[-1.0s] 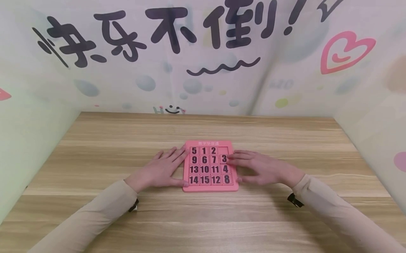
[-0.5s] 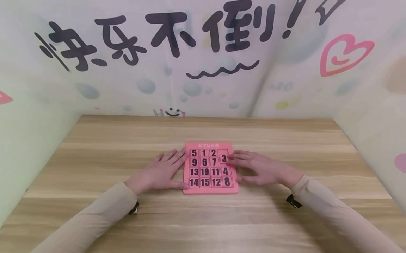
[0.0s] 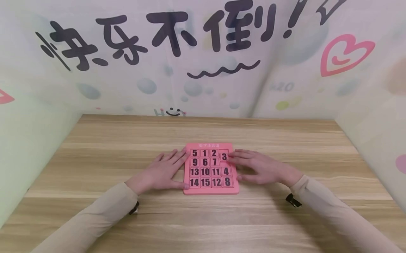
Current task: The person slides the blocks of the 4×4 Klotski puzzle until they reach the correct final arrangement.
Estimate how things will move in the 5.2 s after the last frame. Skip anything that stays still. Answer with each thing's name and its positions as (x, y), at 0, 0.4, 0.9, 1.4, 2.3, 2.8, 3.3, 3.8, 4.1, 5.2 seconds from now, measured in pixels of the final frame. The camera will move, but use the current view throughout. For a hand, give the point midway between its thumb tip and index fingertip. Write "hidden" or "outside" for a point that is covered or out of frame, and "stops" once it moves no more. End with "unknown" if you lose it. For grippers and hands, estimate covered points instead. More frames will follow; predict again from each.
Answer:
right hand: (232, 168) (231, 167) (231, 164) (231, 164) (233, 169) (234, 176) (234, 182) unknown

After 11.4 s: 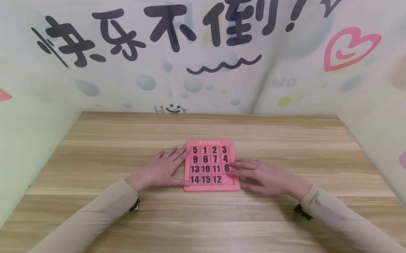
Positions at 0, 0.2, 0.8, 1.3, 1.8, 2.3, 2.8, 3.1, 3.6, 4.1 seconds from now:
pink number 12 tile: (217, 179) (217, 179) (217, 179) (217, 179) (218, 179) (219, 179) (224, 179) (227, 179) stops
right hand: (235, 179) (234, 179) (230, 183) (227, 189) unknown

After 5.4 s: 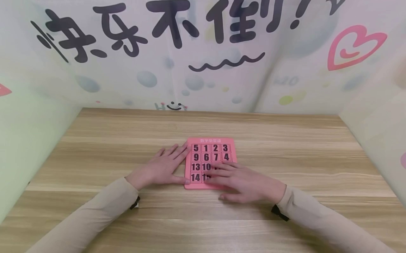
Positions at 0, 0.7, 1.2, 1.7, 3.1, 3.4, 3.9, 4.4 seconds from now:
pink number 15 tile: (207, 178) (210, 178) (213, 178) (217, 177) hidden hidden hidden hidden
right hand: (212, 188) (216, 189) (219, 190) (223, 190) (217, 186) (213, 187) (206, 188) (206, 188)

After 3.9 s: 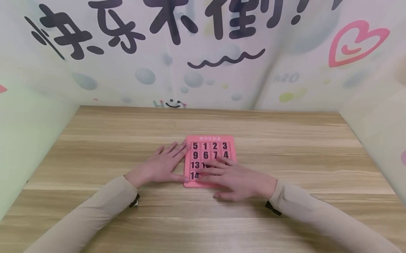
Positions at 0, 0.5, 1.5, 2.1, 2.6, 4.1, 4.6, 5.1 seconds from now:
pink number 14 tile: (194, 176) (194, 175) hidden (205, 176) stops

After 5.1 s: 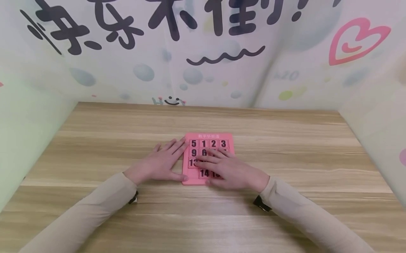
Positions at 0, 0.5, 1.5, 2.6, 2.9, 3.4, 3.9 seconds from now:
pink number 13 tile: (193, 163) (193, 165) (193, 172) stops
right hand: (200, 172) (200, 174) (203, 179) (202, 176) (201, 171) (199, 164) (199, 160)

